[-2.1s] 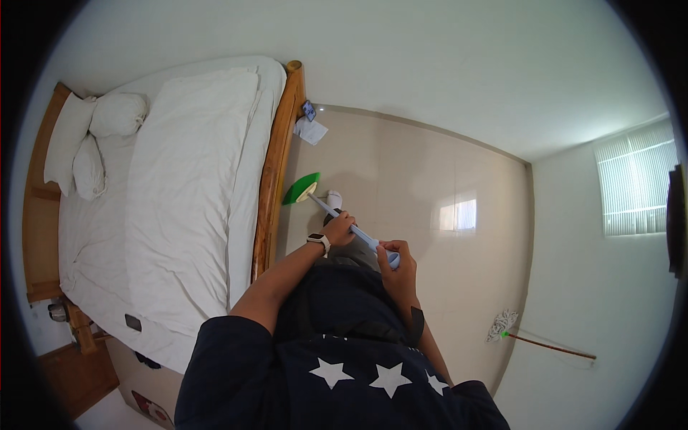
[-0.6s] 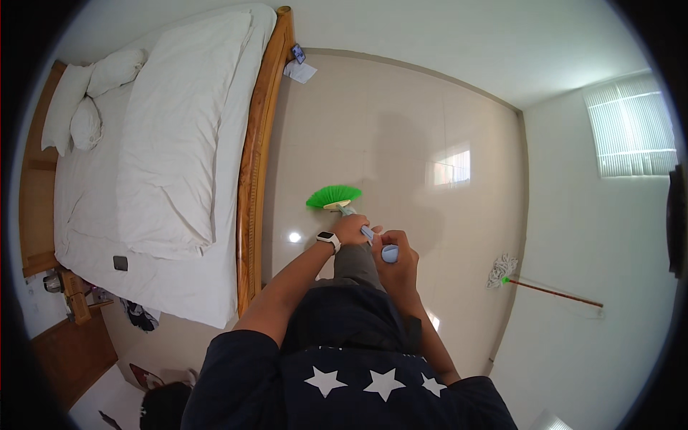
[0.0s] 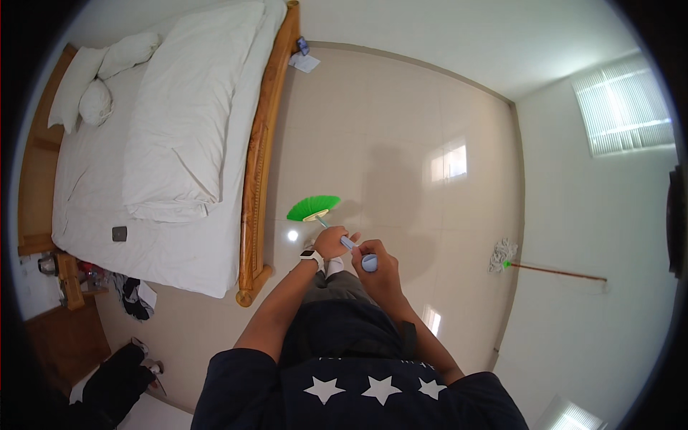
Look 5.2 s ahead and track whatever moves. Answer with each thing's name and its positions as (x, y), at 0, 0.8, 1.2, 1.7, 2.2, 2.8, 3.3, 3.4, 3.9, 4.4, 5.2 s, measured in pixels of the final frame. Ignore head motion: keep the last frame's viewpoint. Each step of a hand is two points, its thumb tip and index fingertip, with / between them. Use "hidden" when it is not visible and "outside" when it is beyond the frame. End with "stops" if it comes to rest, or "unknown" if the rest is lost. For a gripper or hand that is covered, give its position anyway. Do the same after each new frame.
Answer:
green broom with light blue handle: (324, 224) (333, 295) (331, 325) (330, 347) (327, 350) (340, 362) (343, 367) (347, 370) (350, 388) (346, 393) (299, 421)
left hand: (357, 239)/(341, 244) (345, 304)/(332, 303) (329, 330)/(320, 325) (315, 349)/(306, 342) (315, 349)/(306, 342) (324, 360)/(316, 353) (327, 365)/(321, 359) (330, 369)/(325, 363) (331, 390)/(332, 384) (324, 394)/(331, 385) (285, 413)/(286, 401)
right hand: (352, 251)/(361, 249) (338, 345)/(346, 344) (311, 379)/(316, 380) (299, 397)/(303, 398) (301, 395)/(304, 396) (305, 402)/(310, 412) (310, 408)/(313, 417) (311, 411)/(314, 420) (327, 423)/outside (323, 428)/outside outside

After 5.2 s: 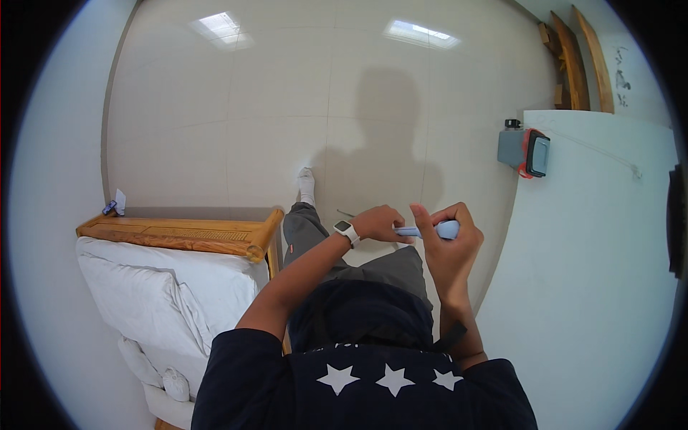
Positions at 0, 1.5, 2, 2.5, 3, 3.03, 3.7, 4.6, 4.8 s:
green broom with light blue handle: (401, 231) (354, 174) (267, 198) (251, 172) (228, 143) (225, 146) (239, 105) (165, 163) (155, 134)
left hand: (409, 240)/(396, 231) (389, 182)/(380, 183) (318, 192)/(308, 198) (295, 173)/(292, 182) (289, 137)/(284, 153) (287, 138)/(283, 154) (289, 110)/(285, 121) (214, 152)/(212, 162) (204, 131)/(203, 140)
right hand: (416, 209)/(437, 226) (417, 252)/(423, 249) (343, 222)/(347, 231) (240, 233)/(257, 235) (219, 164)/(240, 173) (222, 153)/(243, 163) (218, 173)/(232, 164) (134, 204)/(144, 202) (125, 212)/(134, 208)

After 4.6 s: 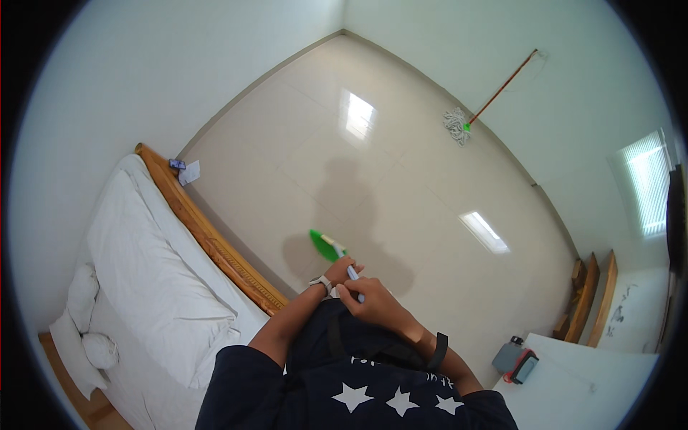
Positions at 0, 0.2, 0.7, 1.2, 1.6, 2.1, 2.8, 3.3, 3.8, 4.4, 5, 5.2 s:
green broom with light blue handle: (342, 254) (365, 233) (313, 242) (339, 210) (364, 158) (299, 217) (335, 183) (299, 202) (270, 241) (292, 190) (234, 222) (237, 209)
left hand: (362, 268)/(351, 271) (379, 254)/(368, 256) (348, 262)/(347, 254) (362, 239)/(356, 235) (384, 192)/(371, 192) (339, 230)/(330, 231) (355, 206)/(346, 209) (340, 215)/(335, 217) (306, 244)/(301, 249) (323, 206)/(316, 214) (276, 225)/(271, 220) (280, 216)/(278, 212)
right hand: (341, 289)/(348, 294) (329, 287)/(341, 293) (364, 237)/(366, 257) (330, 230)/(339, 235) (345, 195)/(359, 198) (345, 182)/(350, 200) (308, 228)/(321, 232) (321, 177)/(336, 197) (275, 239)/(284, 246) (258, 241)/(275, 247) (245, 186)/(256, 203) (232, 190)/(243, 203)

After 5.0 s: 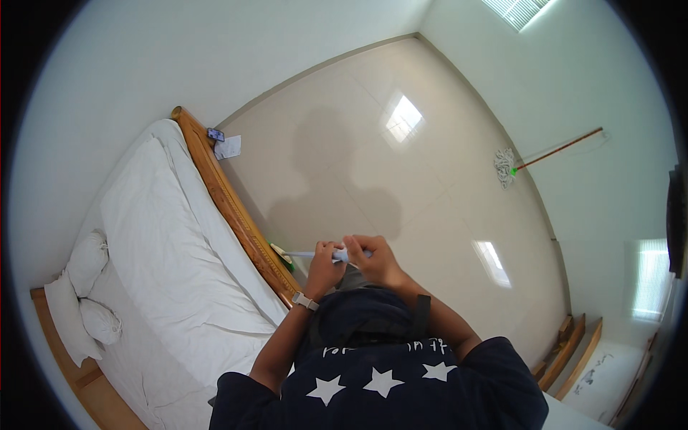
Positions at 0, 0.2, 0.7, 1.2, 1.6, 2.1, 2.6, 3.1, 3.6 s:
green broom with light blue handle: (310, 255) (313, 239) (366, 185) (299, 189) (260, 206) (301, 150) (245, 163) (278, 150) (312, 86)
left hand: (345, 258)/(340, 251) (349, 247)/(347, 242) (378, 207)/(374, 202) (344, 205)/(341, 197) (303, 209)/(301, 210) (315, 174)/(309, 177) (297, 176)/(289, 181) (306, 172)/(301, 172) (329, 108)/(321, 115)
right hand: (348, 238)/(353, 256) (332, 239)/(337, 251) (323, 243)/(337, 245) (332, 183)/(341, 199) (288, 188)/(298, 206) (256, 194)/(265, 201) (267, 140)/(278, 162) (270, 153)/(278, 166) (275, 105)/(286, 113)

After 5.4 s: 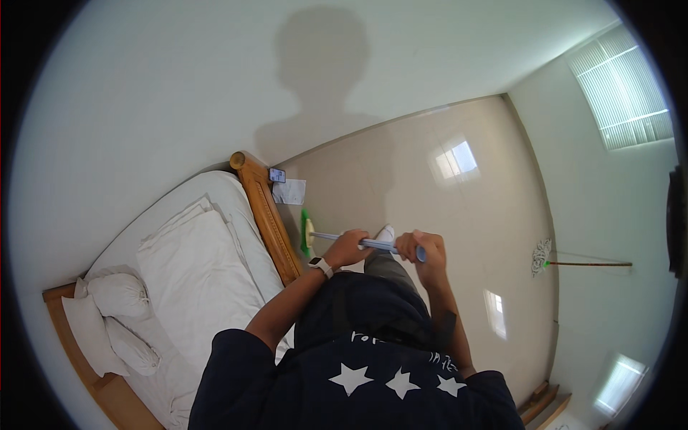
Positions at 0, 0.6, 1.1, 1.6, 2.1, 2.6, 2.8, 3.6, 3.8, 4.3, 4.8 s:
green broom with light blue handle: (337, 238) (408, 196) (433, 167) (382, 176) (449, 134) (446, 121) (411, 127) (468, 113) (475, 107) (407, 117) (356, 138)
left hand: (371, 250)/(367, 244) (412, 222)/(410, 215) (436, 194)/(435, 188) (392, 199)/(392, 194) (445, 166)/(447, 164) (456, 157)/(456, 149) (425, 156)/(422, 147) (470, 139)/(467, 137) (481, 133)/(479, 129) (422, 141)/(418, 135) (375, 156)/(375, 151)
right hand: (419, 234)/(416, 260) (413, 229)/(416, 237) (491, 187)/(488, 208) (439, 182)/(441, 192) (457, 163)/(467, 169) (508, 131)/(509, 143) (478, 133)/(478, 142) (490, 125)/(491, 130) (517, 111)/(517, 124) (474, 99)/(480, 118) (401, 127)/(402, 137)

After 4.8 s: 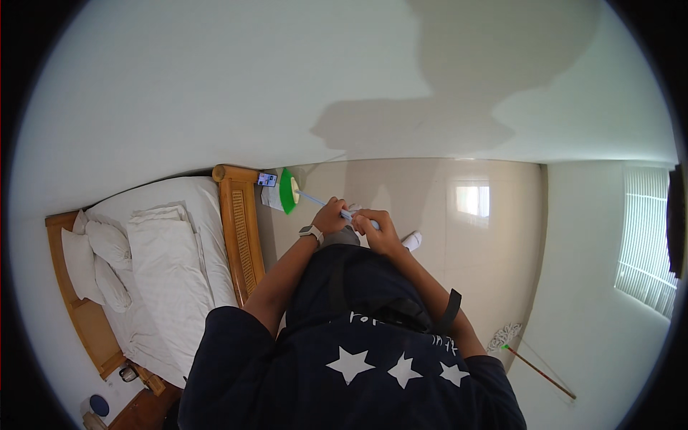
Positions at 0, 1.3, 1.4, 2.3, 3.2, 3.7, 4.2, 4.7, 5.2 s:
green broom with light blue handle: (320, 202) (419, 224) (398, 225) (334, 222) (340, 212) (385, 212) (383, 217) (361, 206) (441, 215)
left hand: (345, 216)/(346, 211) (429, 238)/(426, 232) (414, 239)/(409, 232) (336, 218)/(330, 219) (358, 223)/(352, 221) (399, 232)/(389, 227) (399, 239)/(387, 236) (379, 229)/(375, 224) (448, 234)/(439, 234)
right hand: (360, 218)/(358, 228) (498, 269)/(491, 283) (489, 266)/(481, 281) (420, 255)/(413, 270) (370, 274)/(373, 276) (374, 280)/(381, 286) (383, 289)/(390, 297) (382, 260)/(384, 265) (433, 253)/(434, 258)

